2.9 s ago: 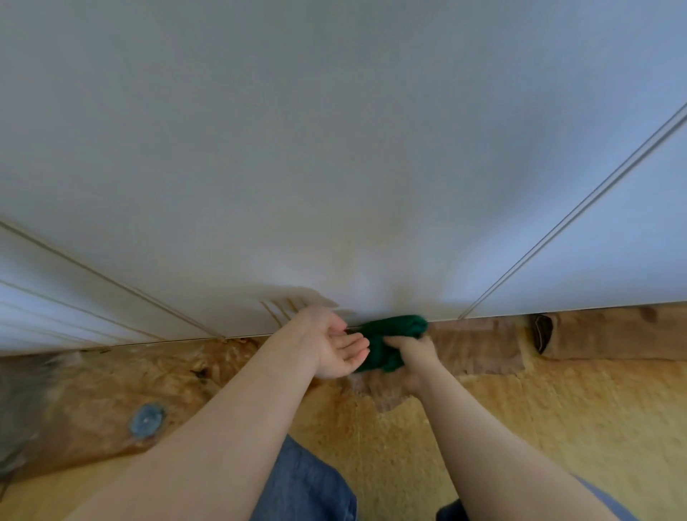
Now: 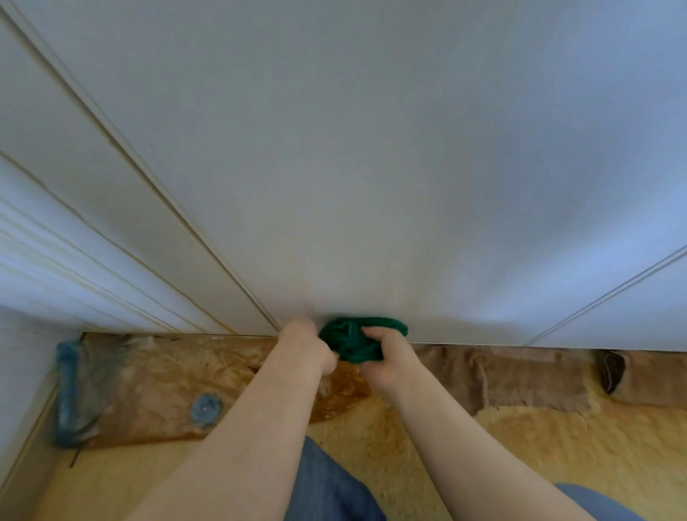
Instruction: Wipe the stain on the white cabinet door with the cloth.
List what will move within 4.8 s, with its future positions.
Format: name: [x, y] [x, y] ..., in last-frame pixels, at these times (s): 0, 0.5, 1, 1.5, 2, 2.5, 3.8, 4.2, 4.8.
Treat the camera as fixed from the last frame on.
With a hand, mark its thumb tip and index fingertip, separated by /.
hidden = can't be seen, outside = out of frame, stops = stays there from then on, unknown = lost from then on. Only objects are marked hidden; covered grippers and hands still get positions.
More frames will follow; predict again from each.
green cloth: [357, 337] [380, 349] [393, 349] [458, 330] hidden hidden hidden hidden hidden
right hand: [356, 334]/[352, 327] [388, 350]/[381, 346] [388, 347]/[381, 343] [454, 327]/[453, 322] unknown

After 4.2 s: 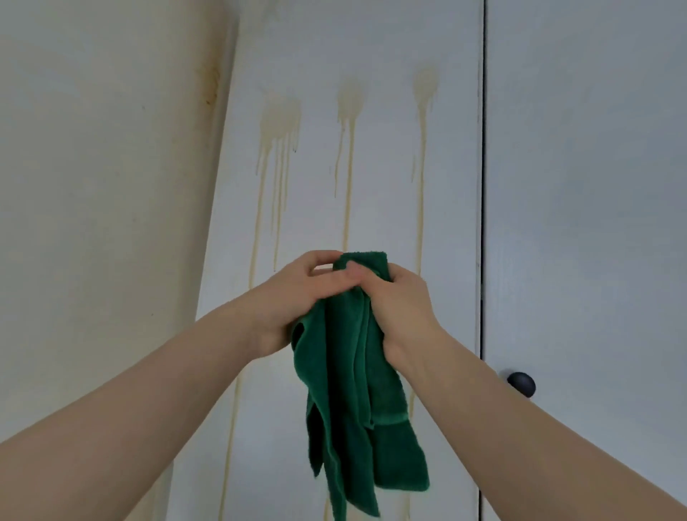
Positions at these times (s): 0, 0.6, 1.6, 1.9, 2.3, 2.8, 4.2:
green cloth: [354, 381] [339, 336] [340, 274] [324, 256] [331, 252] [383, 227] [550, 127]
left hand: [366, 274]/[361, 266] [381, 215]/[387, 245] [338, 160]/[363, 189] [341, 166]/[361, 160] [335, 157]/[355, 142] [415, 123]/[419, 76] [385, 128]/[386, 101]
right hand: [342, 266]/[340, 272] [380, 210]/[392, 210] [376, 162]/[370, 149] [420, 158]/[421, 138] [361, 203]/[344, 199] [410, 108]/[397, 105] [458, 111]/[453, 78]

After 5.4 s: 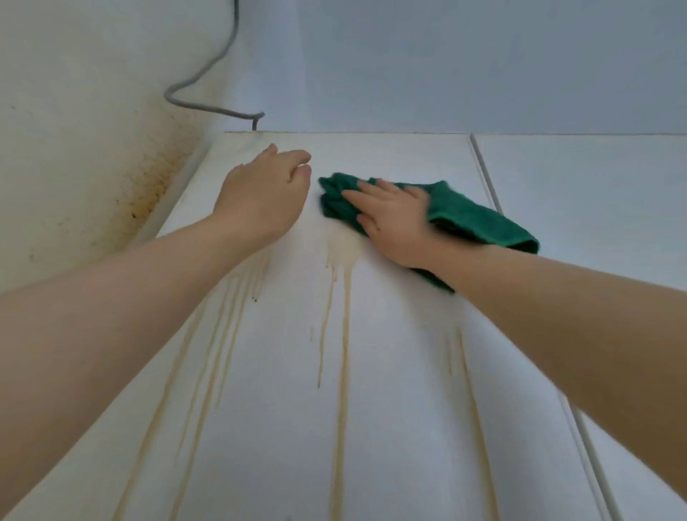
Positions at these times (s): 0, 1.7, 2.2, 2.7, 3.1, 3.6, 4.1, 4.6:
green cloth: [445, 213] [288, 177] [342, 181] [363, 211] [391, 224] [341, 248] [343, 230] [253, 254]
left hand: [299, 163]/[309, 168] [170, 176]/[173, 179] [169, 172]/[195, 176] [187, 196]/[206, 191] [171, 272]/[193, 234] [173, 277]/[186, 238] [171, 280]/[164, 237] [78, 178]/[113, 172]
right hand: [364, 203]/[350, 176] [205, 176]/[181, 166] [277, 173]/[257, 156] [288, 220]/[255, 203] [313, 217]/[294, 188] [256, 250]/[230, 228] [258, 217]/[245, 185] [154, 260]/[135, 243]

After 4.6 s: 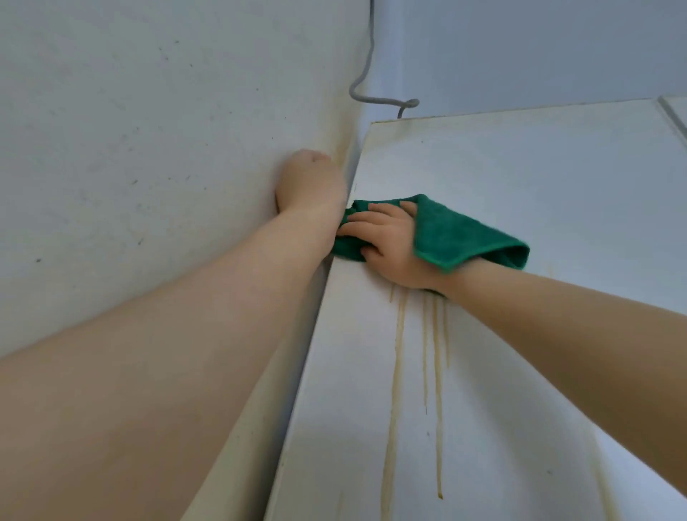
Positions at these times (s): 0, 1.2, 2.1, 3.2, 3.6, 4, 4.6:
green cloth: [442, 236] [570, 240] [543, 257] [565, 264] [655, 274] outside outside
left hand: [313, 173]/[325, 167] [358, 255]/[375, 232] [377, 333]/[366, 276] [385, 320]/[372, 273] [472, 278]/[456, 237] [547, 272]/[531, 229] [541, 276]/[515, 236]
right hand: [360, 242]/[333, 227] [462, 225]/[434, 200] [438, 256]/[407, 238] [462, 257]/[431, 225] [526, 264]/[484, 235] [579, 271]/[541, 229] [645, 236]/[602, 200]

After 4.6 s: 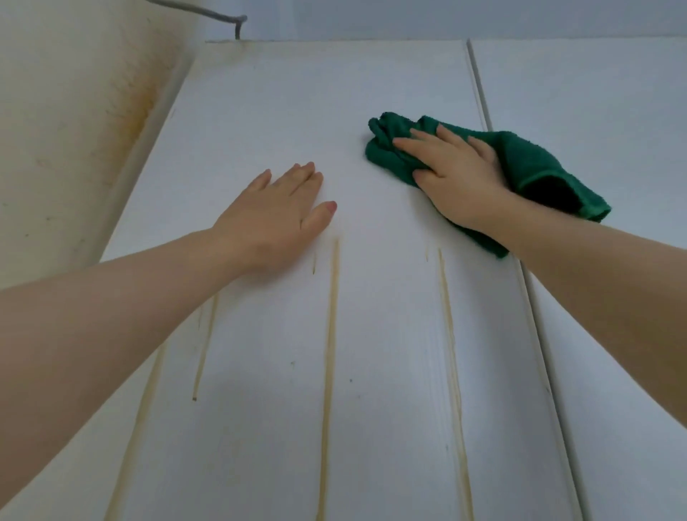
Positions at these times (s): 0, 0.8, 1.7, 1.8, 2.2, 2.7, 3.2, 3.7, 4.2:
green cloth: [515, 172] [523, 225] [552, 264] [577, 227] [598, 274] [545, 291] [477, 257] [465, 237] [370, 277]
left hand: [323, 200]/[316, 165] [311, 240]/[312, 197] [320, 245]/[310, 197] [317, 242]/[309, 194] [321, 247]/[308, 197] [286, 274]/[292, 203] [254, 287]/[262, 216] [143, 296]/[150, 222] [157, 292]/[153, 238]
right hand: [418, 163]/[390, 129] [392, 212]/[406, 206] [424, 265]/[417, 246] [439, 203]/[439, 187] [456, 250]/[457, 239] [415, 296]/[414, 291] [354, 249]/[354, 243] [355, 201]/[356, 191] [240, 283]/[239, 274]

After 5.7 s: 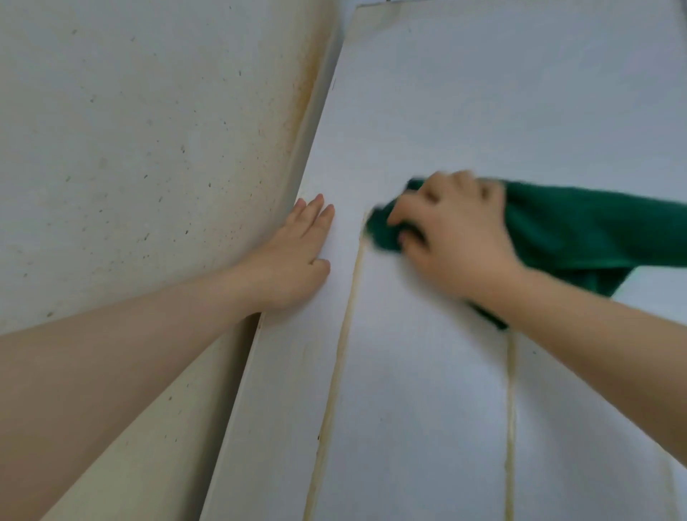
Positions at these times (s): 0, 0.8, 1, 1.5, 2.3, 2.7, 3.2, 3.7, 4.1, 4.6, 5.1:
green cloth: [531, 234] [492, 203] [443, 278] [454, 313] [429, 391] [630, 396] outside outside outside outside outside
left hand: [324, 253]/[329, 198] [296, 249]/[330, 196] [293, 252]/[326, 199] [282, 271]/[318, 213] [286, 279]/[318, 223] [379, 292]/[400, 253] [456, 360]/[459, 301] [489, 397]/[475, 331] [502, 413]/[491, 328] [485, 441]/[502, 359] [397, 355]/[418, 217]
right hand: [403, 230]/[390, 220] [385, 178]/[366, 163] [347, 299]/[329, 301] [350, 305]/[338, 313] [310, 382]/[304, 403] [456, 378]/[430, 362] [556, 465]/[527, 461] [668, 457]/[625, 438] outside/[639, 509] [648, 463]/[617, 431] [408, 322]/[398, 290]

